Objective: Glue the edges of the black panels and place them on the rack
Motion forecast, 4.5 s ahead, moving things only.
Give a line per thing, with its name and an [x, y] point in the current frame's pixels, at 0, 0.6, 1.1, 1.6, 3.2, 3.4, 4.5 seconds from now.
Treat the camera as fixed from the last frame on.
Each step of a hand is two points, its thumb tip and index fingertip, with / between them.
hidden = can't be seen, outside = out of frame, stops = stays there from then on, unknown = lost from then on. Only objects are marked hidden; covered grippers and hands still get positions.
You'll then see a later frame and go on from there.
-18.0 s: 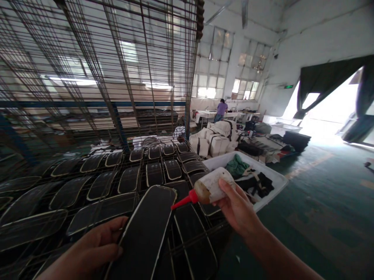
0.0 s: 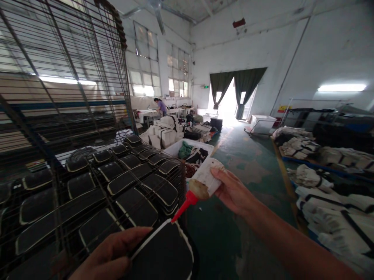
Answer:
glue bottle with red nozzle: [204, 181] [193, 184] [197, 194] [199, 183] [188, 233] [193, 221] [200, 211]
black panel with pale edging: hidden hidden [137, 270] [132, 254] [109, 268] [109, 249] [114, 228]
right hand: [211, 170]/[205, 169] [200, 174]/[194, 166] [206, 182]/[196, 170] [207, 175]/[203, 171] [199, 235]/[192, 196] [201, 220]/[197, 189] [208, 219]/[214, 186]

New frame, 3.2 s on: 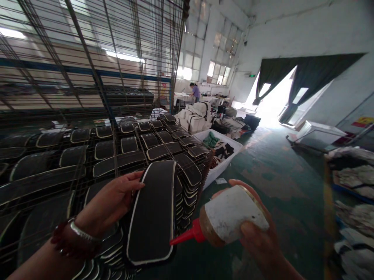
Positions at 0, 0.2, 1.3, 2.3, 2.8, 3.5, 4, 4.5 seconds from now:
glue bottle with red nozzle: [228, 217] [232, 208] [242, 202] [260, 186] [222, 204] [225, 220] [229, 204] [238, 180]
black panel with pale edging: [153, 212] [152, 198] [157, 184] [186, 167] [204, 180] [189, 220] [171, 224] [168, 225]
left hand: [147, 188]/[154, 174] [137, 183]/[142, 172] [137, 183]/[134, 176] [182, 176]/[178, 172] [210, 195]/[210, 194] [152, 208]/[153, 203] [166, 229]/[178, 209] [147, 244]/[161, 220]
right hand: [244, 224]/[234, 185] [245, 211]/[240, 181] [256, 214]/[261, 184] [274, 182]/[262, 176] [236, 200]/[221, 194] [235, 206]/[219, 206] [241, 193]/[228, 189] [251, 174]/[242, 169]

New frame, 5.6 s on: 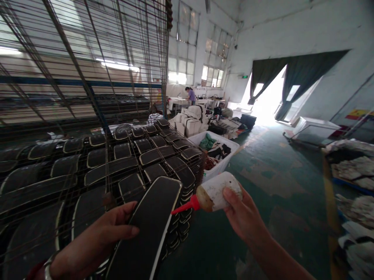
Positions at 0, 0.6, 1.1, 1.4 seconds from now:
glue bottle with red nozzle: [215, 194] [214, 210] [204, 197] [199, 191]
black panel with pale edging: [147, 228] [144, 227] [141, 207] [150, 203]
left hand: [143, 231]/[156, 209] [144, 213]/[155, 194] [140, 194]/[146, 183] [149, 194]/[152, 184]
right hand: [225, 188]/[220, 178] [224, 217]/[221, 183] unknown

